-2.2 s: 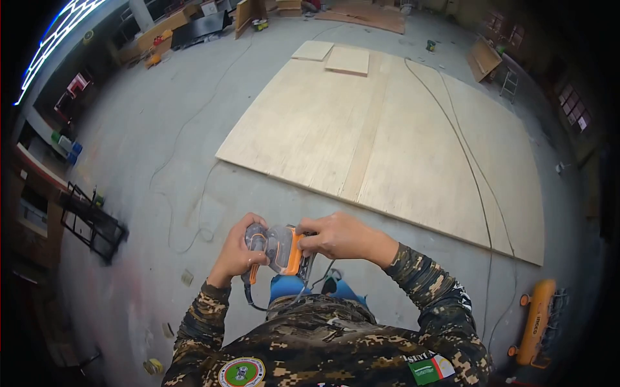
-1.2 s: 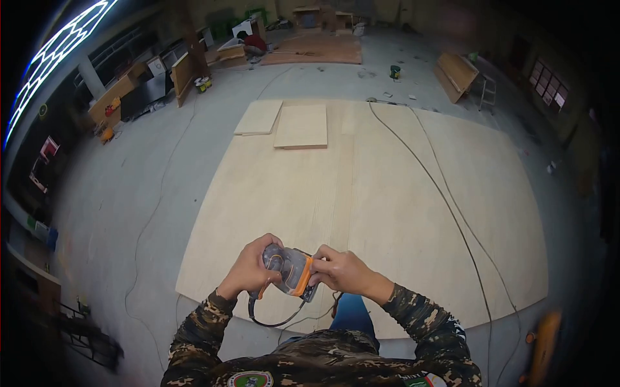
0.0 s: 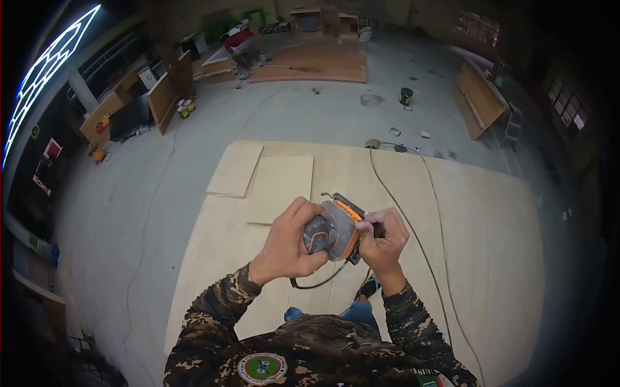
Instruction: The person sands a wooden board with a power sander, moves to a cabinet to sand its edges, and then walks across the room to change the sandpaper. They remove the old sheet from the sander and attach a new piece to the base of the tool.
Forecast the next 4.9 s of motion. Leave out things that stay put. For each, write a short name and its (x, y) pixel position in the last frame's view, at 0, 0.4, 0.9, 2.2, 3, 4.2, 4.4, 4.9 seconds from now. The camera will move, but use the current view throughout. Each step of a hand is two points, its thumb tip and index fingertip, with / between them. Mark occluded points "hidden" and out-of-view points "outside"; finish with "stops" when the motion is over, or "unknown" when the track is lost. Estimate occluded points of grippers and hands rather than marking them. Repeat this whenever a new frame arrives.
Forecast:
orange and gray corded palm sander: (334, 230) (351, 203) (363, 192) (420, 51) (434, 39) (394, 22) (383, 14) outside
worn dark sandpaper sheet: (366, 230) (356, 240) (360, 258) (408, 147) (453, 113) (399, 77) (393, 73) (393, 73)
left hand: (318, 251)/(322, 217) (315, 216)/(343, 201) (344, 187)/(357, 179) (416, 44)/(412, 37) (430, 38)/(426, 35) (392, 19)/(392, 21) (383, 12)/(382, 12) outside
right hand: (364, 219)/(367, 219) (385, 172)/(370, 165) (368, 175)/(360, 170) (431, 58)/(429, 57) (456, 40)/(454, 43) (399, 17)/(399, 17) (390, 20)/(391, 22) (397, 34)/(398, 34)

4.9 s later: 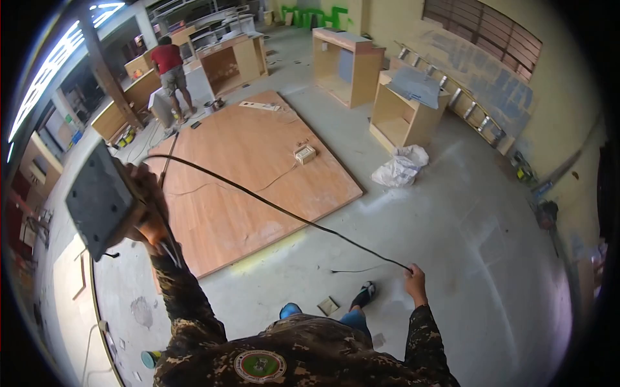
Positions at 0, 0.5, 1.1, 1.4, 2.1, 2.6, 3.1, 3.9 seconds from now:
orange and gray corded palm sander: (102, 200) (103, 103) (259, 84) (313, 60) (346, 52) (324, 32) (336, 22) (366, 31)
left hand: (115, 206)/(117, 173) (115, 132)/(108, 104) (256, 90)/(254, 81) (314, 63)/(309, 55) (338, 46)/(336, 49) (318, 30)/(321, 30) (334, 21)/(330, 19) (365, 32)/(366, 30)
right hand: (405, 270)/(407, 270) (482, 230)/(482, 232) (457, 123)/(456, 126) (411, 71)/(407, 72) (345, 42)/(344, 43) (352, 48)/(352, 50) (354, 43)/(352, 44) (353, 41)/(352, 42)

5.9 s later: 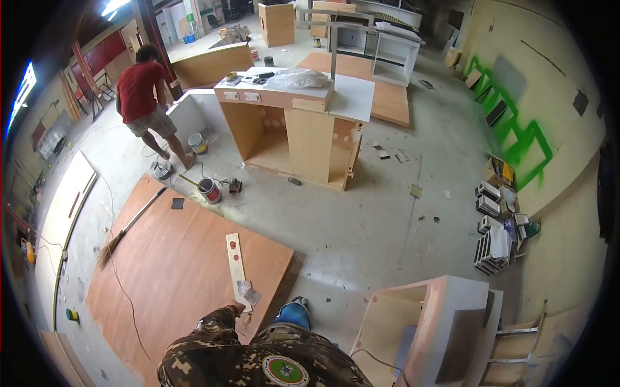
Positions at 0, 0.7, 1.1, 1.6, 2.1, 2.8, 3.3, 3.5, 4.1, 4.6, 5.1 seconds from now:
left hand: (246, 304)/(243, 309) (288, 220)/(287, 214) (319, 141)/(313, 136) (306, 70)/(296, 63) (322, 90)/(317, 81) (311, 91)/(312, 87) (330, 30)/(330, 23) (349, 25)/(353, 19) (389, 22)/(393, 19) (394, 24)/(397, 23) (384, 35)/(387, 31)
right hand: (518, 380)/(520, 383) (393, 212)/(394, 207) (394, 174)/(393, 168) (350, 131)/(352, 130) (331, 109)/(334, 109) (339, 106)/(340, 106) (348, 107)/(348, 113) (356, 116)/(354, 116) (368, 113)/(367, 114) (375, 117)/(374, 117) (368, 118)/(366, 118)

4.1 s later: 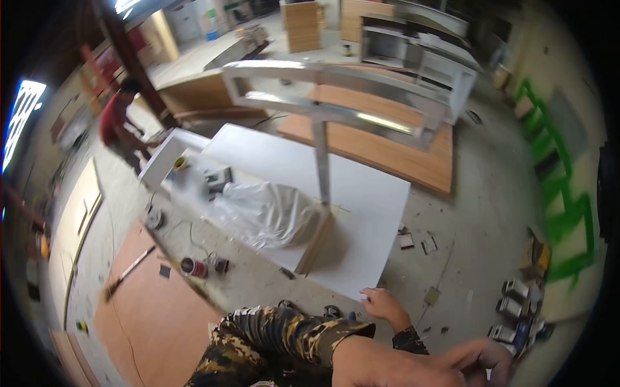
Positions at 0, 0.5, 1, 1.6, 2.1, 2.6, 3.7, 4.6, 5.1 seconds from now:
black sandpaper sheet with olive backing: (165, 271) (165, 271) (165, 271) (165, 271) (165, 271) (165, 271) (165, 271) (166, 270) (150, 287)
left hand: outside outside outside (252, 356)/(252, 358) outside outside (162, 359)/(163, 357) (141, 296)/(144, 293) (145, 290)/(151, 291)
right hand: (362, 300)/(363, 293) (372, 306)/(374, 298) (362, 304)/(361, 295) (317, 292)/(314, 292) (242, 306)/(242, 308) (286, 288)/(286, 286) (160, 274)/(162, 276) (166, 274)/(169, 272) (152, 284)/(156, 284)

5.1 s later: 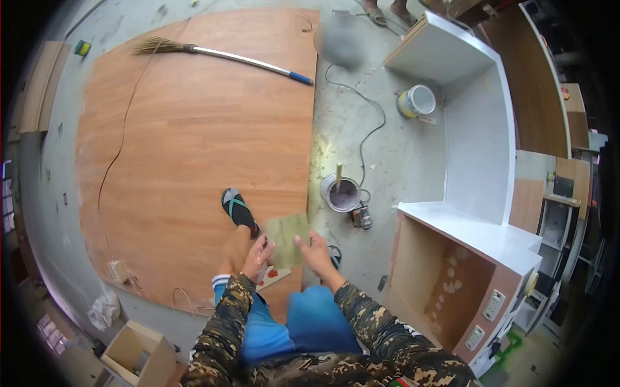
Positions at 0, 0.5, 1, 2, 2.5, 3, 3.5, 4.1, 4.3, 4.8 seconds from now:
black sandpaper sheet with olive backing: (287, 239) (366, 326) (304, 362) outside outside outside outside outside outside outside
left hand: (273, 242)/(275, 232) (356, 336)/(350, 332) (298, 362)/(299, 359) outside outside outside outside outside outside outside
right hand: (296, 237)/(297, 230) (368, 318)/(365, 315) (313, 367)/(307, 357) outside outside outside outside outside outside outside

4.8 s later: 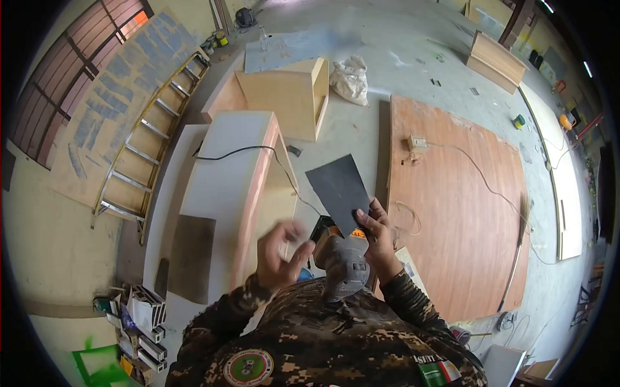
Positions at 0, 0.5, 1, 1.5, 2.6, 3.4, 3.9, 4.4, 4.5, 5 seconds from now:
orange and gray corded palm sander: (343, 259) (327, 264) (333, 260) (334, 258) (338, 260) (346, 269) (345, 270) (346, 266) stops
black sandpaper sheet with olive backing: (341, 193) (328, 188) (343, 187) (345, 191) (347, 186) (362, 207) (355, 199) (353, 193) stops
left hand: (316, 256)/(305, 224) (313, 221)/(321, 216) (316, 216)/(315, 215) (313, 214)/(311, 213) (314, 217)/(304, 224) (320, 228)/(307, 228) (321, 232)/(309, 227) (319, 225)/(302, 231) stops
right hand: (359, 210)/(359, 201) (361, 207)/(357, 221) (361, 213)/(361, 219) (365, 216)/(366, 220) (372, 217)/(373, 220) (378, 229)/(382, 234) (377, 231)/(381, 236) (380, 224)/(385, 229) (379, 226)/(384, 229) (379, 220)/(384, 225)

